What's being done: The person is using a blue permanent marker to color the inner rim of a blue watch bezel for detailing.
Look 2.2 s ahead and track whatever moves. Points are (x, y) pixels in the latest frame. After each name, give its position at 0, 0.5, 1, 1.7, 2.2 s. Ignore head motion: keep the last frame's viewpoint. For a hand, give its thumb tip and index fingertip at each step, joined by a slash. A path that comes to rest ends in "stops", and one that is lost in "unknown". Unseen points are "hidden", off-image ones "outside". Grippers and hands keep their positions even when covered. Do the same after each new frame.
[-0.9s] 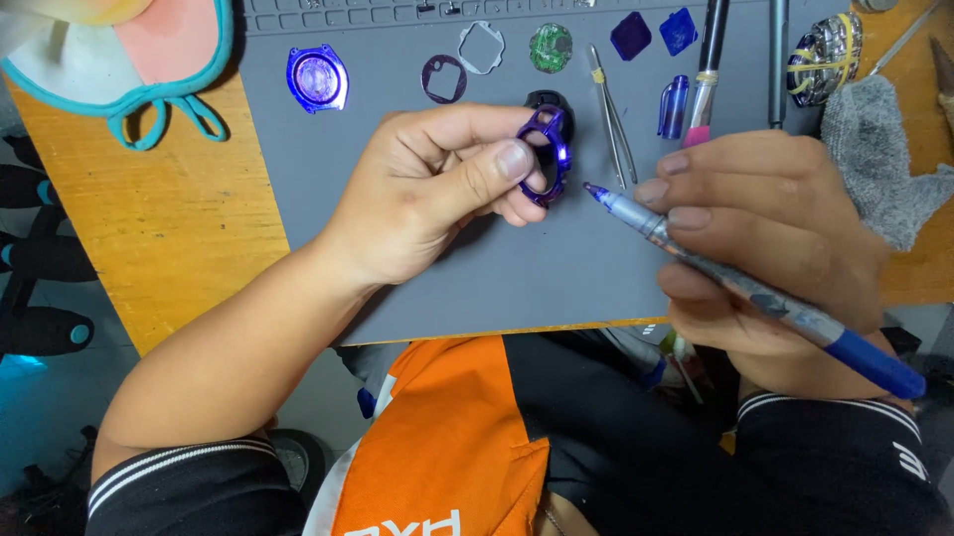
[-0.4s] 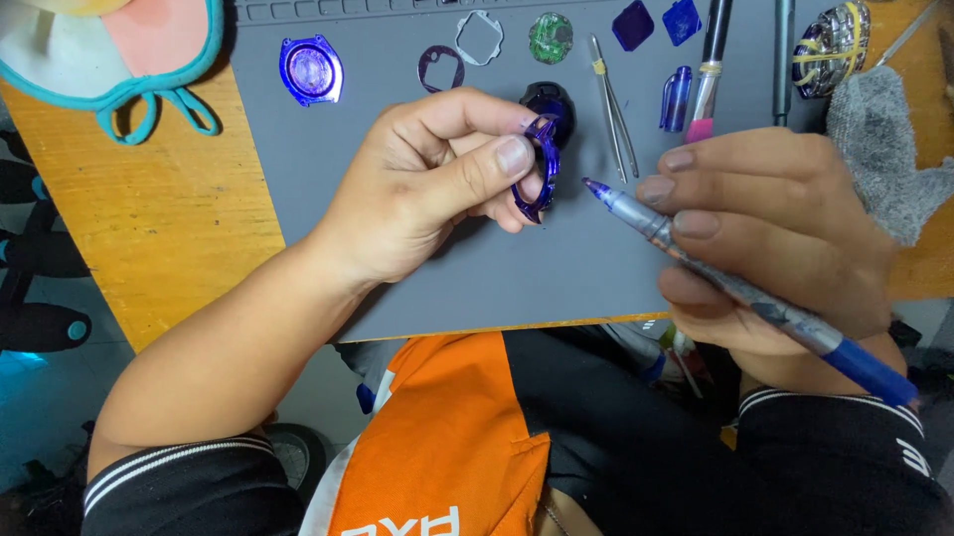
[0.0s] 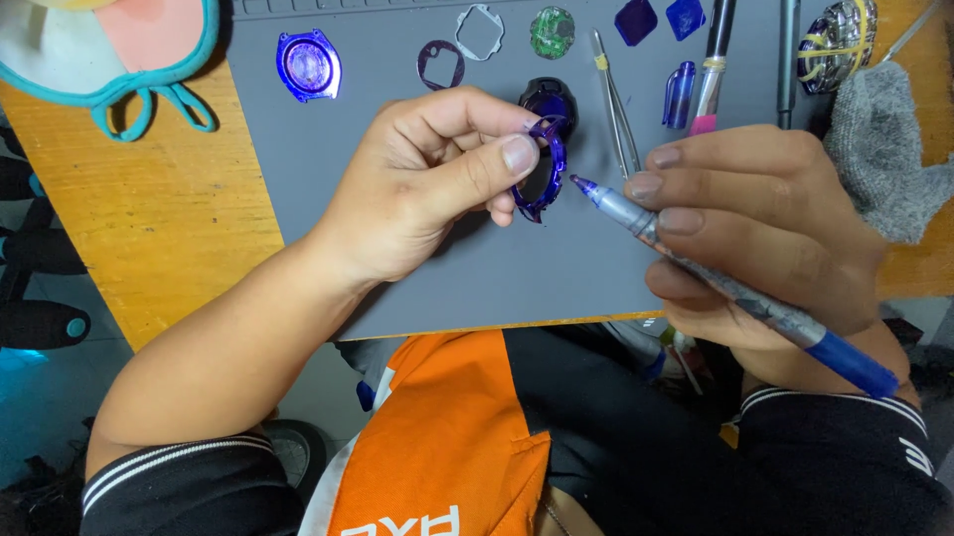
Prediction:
blue permanent marker: (735, 289) (723, 285) (723, 287) (719, 276) (725, 281)
right hand: (646, 266)/(661, 222) (631, 263)/(649, 213) (636, 254)/(656, 213) (642, 248)/(647, 209) (639, 259)/(652, 215)

